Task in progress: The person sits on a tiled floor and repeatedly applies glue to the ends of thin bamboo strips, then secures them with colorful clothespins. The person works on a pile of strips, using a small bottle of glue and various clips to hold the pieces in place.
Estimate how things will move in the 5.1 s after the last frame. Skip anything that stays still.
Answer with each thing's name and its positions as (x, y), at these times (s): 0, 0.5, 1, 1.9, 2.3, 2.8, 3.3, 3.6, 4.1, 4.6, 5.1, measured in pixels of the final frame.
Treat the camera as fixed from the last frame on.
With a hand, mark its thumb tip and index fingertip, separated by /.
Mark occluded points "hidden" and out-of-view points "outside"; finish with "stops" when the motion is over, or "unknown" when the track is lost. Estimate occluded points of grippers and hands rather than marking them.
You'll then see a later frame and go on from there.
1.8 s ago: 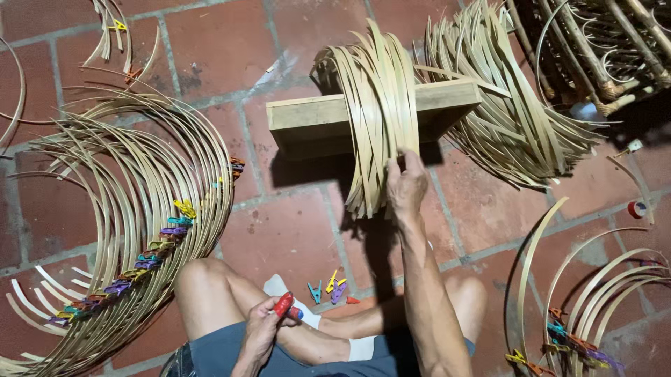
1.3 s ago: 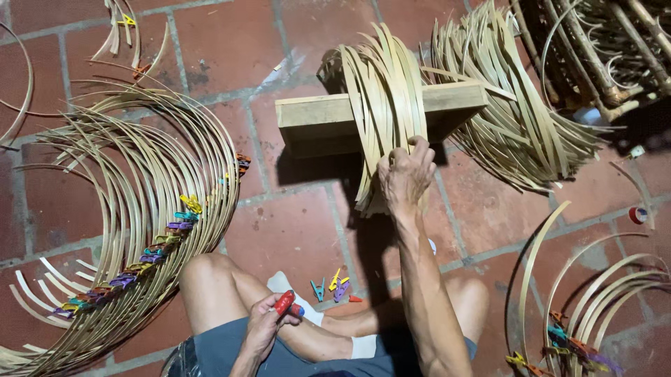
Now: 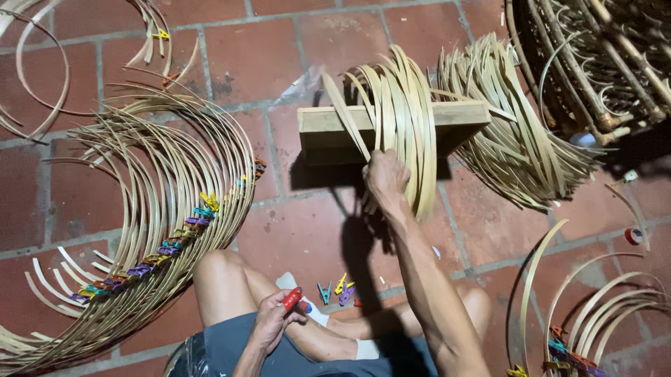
pair of thin curved bamboo strips: (351, 120) (389, 90) (302, 198) (373, 239) (341, 260) (356, 256) (383, 263) (364, 258) (308, 266) (304, 266) (292, 265)
left hand: (293, 294)/(302, 296) (284, 262)/(298, 266) (213, 67)/(226, 63) (313, 319)/(317, 285) (320, 342)/(316, 301) (330, 337)/(334, 299) (346, 331)/(339, 304) (332, 336)/(323, 297) (320, 334)/(316, 296) (325, 336)/(310, 294) (314, 318)/(305, 275)
right hand: (373, 165)/(379, 163) (393, 186)/(394, 182) (356, 298)/(359, 294) (379, 199)/(382, 198) (344, 237)/(346, 234) (359, 261)/(354, 253) (375, 288)/(378, 262) (362, 278)/(369, 254) (324, 308)/(307, 273) (417, 257)/(438, 251) (418, 237)/(445, 232)

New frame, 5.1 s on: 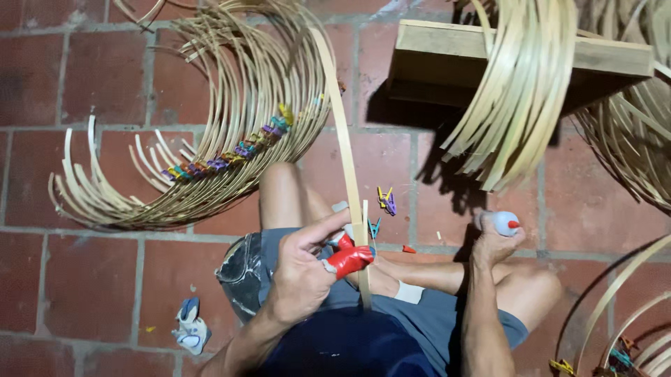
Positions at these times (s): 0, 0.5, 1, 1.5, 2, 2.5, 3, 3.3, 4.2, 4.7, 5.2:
white glue bottle with red nozzle: (501, 223) (486, 256) (412, 258) (414, 253) (486, 240) (491, 220) (484, 221) stops
purple clothespin: (389, 203) (389, 203) (389, 203) (389, 203) (389, 203) (389, 203) (389, 203) (407, 213) (386, 287) (354, 281) (330, 296)
yellow clothespin: (384, 196) (384, 196) (384, 196) (384, 196) (384, 196) (384, 196) (384, 196) (384, 196) (384, 196) (383, 193) (463, 176)
pair of thin curved bamboo strips: (353, 199) (396, 210) (406, 216) (407, 216) (406, 215) (360, 207) (368, 210) (382, 218) (416, 234) (397, 230) (396, 235)
left hand: (365, 257)/(363, 213) (391, 284)/(393, 240) (394, 292)/(400, 243) (397, 289)/(401, 240) (396, 291)/(399, 243) (353, 268)/(360, 228) (363, 279)/(366, 238) (376, 285)/(377, 246) (384, 310)/(399, 272) (372, 310)/(377, 269) (370, 314)/(378, 283)
right hand: (485, 212)/(519, 215) (474, 282)/(521, 235) (460, 289)/(478, 238) (474, 296)/(471, 239) (486, 261)/(518, 213) (474, 228)/(502, 223) (396, 215)/(388, 205) (415, 227)/(419, 215) (452, 307)/(437, 273) (389, 197)/(394, 191) (495, 178)/(499, 140)

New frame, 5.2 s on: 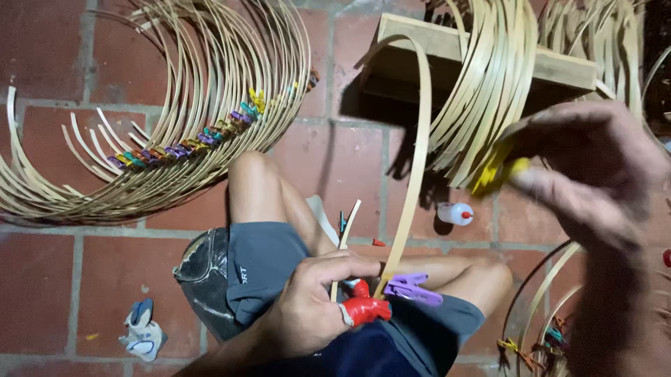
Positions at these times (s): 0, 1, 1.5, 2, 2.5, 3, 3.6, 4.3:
purple clothespin: (412, 290) outside hidden hidden hidden hidden hidden hidden
yellow clothespin: (497, 174) outside (87, 152) (109, 155) (133, 158) (133, 158) (133, 158) hidden
pair of thin curved bamboo strips: (404, 230) outside (120, 169) hidden hidden hidden hidden hidden
pair of thin curved bamboo strips: hidden hidden hidden hidden hidden (463, 72) (468, 84) (438, 138)
left hand: (377, 309)/(385, 278) (31, 220)/outside (84, 163)/(90, 169) (136, 179)/(146, 171) (181, 189)/(181, 178) (329, 221)/(336, 222) (350, 211)/(357, 213) (479, 63)/(481, 66)
right hand: (512, 178)/(518, 142) (450, 193)/(451, 179) (412, 242)/(409, 240) (421, 243)/(417, 242) (465, 133)/(467, 134) (444, 126)/(454, 132) (454, 143)/(458, 141) (416, 211)/(419, 206)

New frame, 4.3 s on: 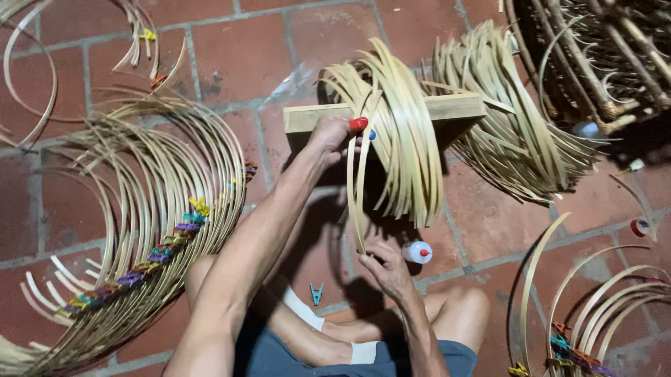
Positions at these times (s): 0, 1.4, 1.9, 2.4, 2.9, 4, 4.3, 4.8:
white glue bottle with red nozzle: (417, 252) (417, 252) (417, 252) (417, 252) (417, 252) (391, 249) (357, 313) (331, 329)
pair of thin curved bamboo strips: (355, 188) (285, 258) (250, 266) (260, 260) (265, 284) (297, 285) (307, 290) (317, 290)
left hand: (363, 119)/(367, 120) (253, 335)/(242, 307) (254, 335)/(240, 306) (254, 335)/(247, 304) (276, 342)/(271, 296) (309, 353)/(305, 307) (317, 362)/(313, 309) (323, 365)/(317, 311)
right hand: (362, 260)/(363, 254) (286, 184)/(289, 184) (233, 211)/(240, 211) (255, 300)/(252, 259) (278, 317)/(262, 273) (389, 254)/(410, 232) (382, 325)/(383, 276) (378, 341)/(358, 298)

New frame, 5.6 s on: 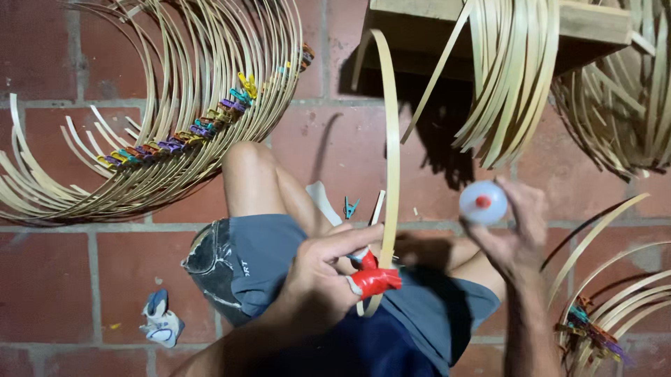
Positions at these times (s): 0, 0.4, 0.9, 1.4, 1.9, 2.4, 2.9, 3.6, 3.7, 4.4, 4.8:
white glue bottle with red nozzle: (483, 203) (463, 189) (458, 180) stops
teal clothespin: (350, 207) (350, 207) (342, 212) (292, 220) (144, 191) hidden (128, 81) (121, 29) (125, 4) (416, 169) hidden
bunch of orange, purple and teal clothespins: hidden hidden hidden hidden hidden hidden hidden (268, 102) (297, 132) (399, 177) (399, 177)
pair of thin curved bamboo strips: (392, 209) (326, 195) (319, 185) (353, 190) (349, 189) (350, 179) (359, 154) (320, 166) (302, 154) (341, 181) (362, 185)
left hand: (386, 281)/(390, 236) (334, 260)/(331, 206) (325, 259)/(323, 219) (341, 262)/(340, 225) (331, 261)/(340, 225) (331, 260)/(340, 223) (318, 249)/(327, 231) (295, 228)/(300, 206) (292, 227)/(295, 201) (339, 257)/(341, 217) (356, 260)/(356, 222)
right hand: (464, 217)/(497, 182) (449, 195)/(475, 187) (352, 213)/(353, 210) (408, 250)/(396, 220) (380, 259)/(371, 223) (368, 174)/(362, 162) (260, 141)/(225, 98) (289, 93)/(293, 109) (319, 127)/(325, 129) (427, 198)/(425, 196) (424, 183)/(427, 189)

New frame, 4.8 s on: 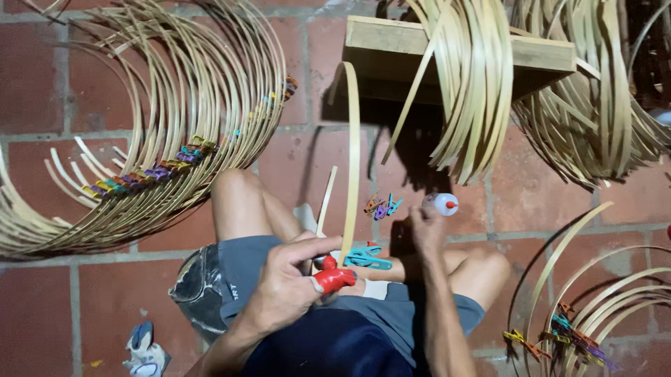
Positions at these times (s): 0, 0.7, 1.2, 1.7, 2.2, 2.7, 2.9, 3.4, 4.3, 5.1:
teal clothespin: (367, 258) (371, 265) (375, 271) (2, 152) (121, 181) hidden hidden hidden hidden hidden
yellow clothespin: hidden hidden (320, 258) outside (75, 188) (96, 188) stops
pair of thin curved bamboo strips: (351, 209) (370, 179) (353, 243) outside (109, 180) hidden hidden hidden hidden hidden
thin curved bamboo strip: (416, 82) (416, 82) (416, 82) (416, 82) (416, 82) (416, 82) (416, 82) (357, 92) (354, 157) (281, 311)
thin curved bamboo strip: hidden hidden hidden hidden hidden hidden hidden hidden (478, 64) (380, 76)
left hand: (348, 279)/(347, 244) (359, 298)/(349, 282) (348, 289)/(352, 285) outside (86, 199)/(92, 198) (112, 208)/(117, 192) (103, 205)/(96, 196) (313, 105)/(327, 108) (326, 191)/(331, 158) (334, 236)/(335, 199)
right hand: (413, 204)/(417, 209) (323, 275)/(312, 255) (323, 226)/(314, 220) (395, 169)/(394, 152) (403, 229)/(406, 225) (417, 187)/(415, 189) (420, 143)/(422, 139) (353, 212)/(350, 214) (462, 109)/(469, 108) (370, 112)/(378, 110)

